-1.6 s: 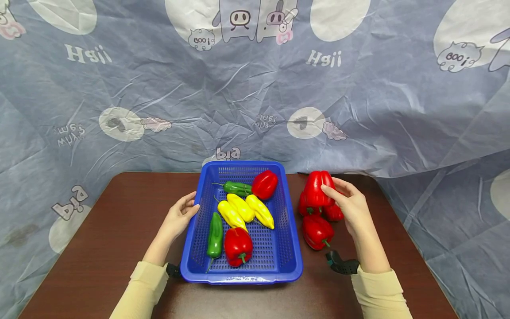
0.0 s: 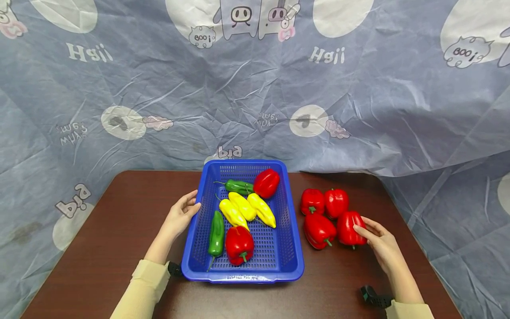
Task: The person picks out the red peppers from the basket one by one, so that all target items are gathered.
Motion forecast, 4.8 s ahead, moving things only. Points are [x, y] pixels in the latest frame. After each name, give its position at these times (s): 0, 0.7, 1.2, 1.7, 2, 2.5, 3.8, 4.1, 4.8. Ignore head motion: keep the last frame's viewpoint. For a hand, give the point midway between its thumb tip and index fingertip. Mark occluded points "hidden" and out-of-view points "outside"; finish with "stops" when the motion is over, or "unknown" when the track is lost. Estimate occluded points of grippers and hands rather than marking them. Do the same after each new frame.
right hand: [363, 222] [362, 226] [362, 225] [368, 223] [373, 212] [357, 195] [270, 178] [254, 186] [238, 208]

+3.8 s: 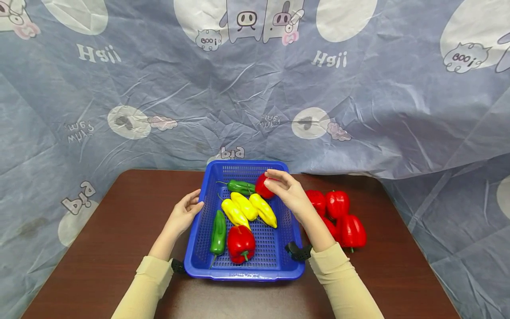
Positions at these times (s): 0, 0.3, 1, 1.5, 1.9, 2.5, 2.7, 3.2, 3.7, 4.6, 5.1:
red bell pepper: [241, 245] [241, 245] [241, 245] [241, 245] [241, 245] [242, 244] [241, 239] [239, 222] [247, 204] [296, 198] [322, 216]
right hand: [272, 178] [256, 186] [240, 207] [240, 217] [241, 225] [243, 231] [242, 233] [246, 212] [260, 197] [312, 193] [339, 209]

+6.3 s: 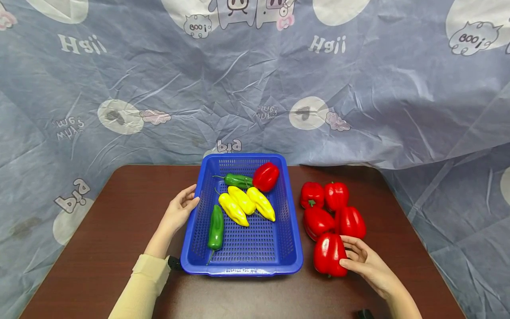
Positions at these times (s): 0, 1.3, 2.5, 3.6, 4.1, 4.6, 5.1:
right hand: [346, 250] [347, 252] [359, 224] [281, 168] [270, 175] stops

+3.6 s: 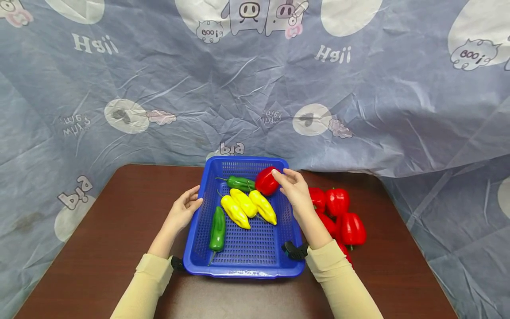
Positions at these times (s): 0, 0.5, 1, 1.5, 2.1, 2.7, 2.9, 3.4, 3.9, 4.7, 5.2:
red bell pepper: [267, 181] [267, 181] [268, 178] [268, 178] [267, 177] [261, 171] [254, 170] [266, 175] [301, 183] [369, 224] [376, 248]
right hand: [285, 171] [273, 178] [274, 178] [272, 177] [273, 178] [268, 170] [265, 168] [279, 175] [317, 182] [386, 225] [395, 248]

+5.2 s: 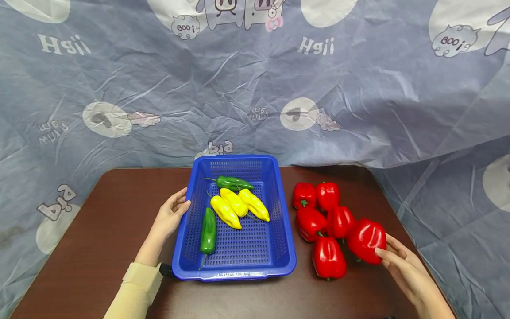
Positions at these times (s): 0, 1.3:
red bell pepper: [367, 241] [359, 258]
right hand: [385, 241] [373, 255]

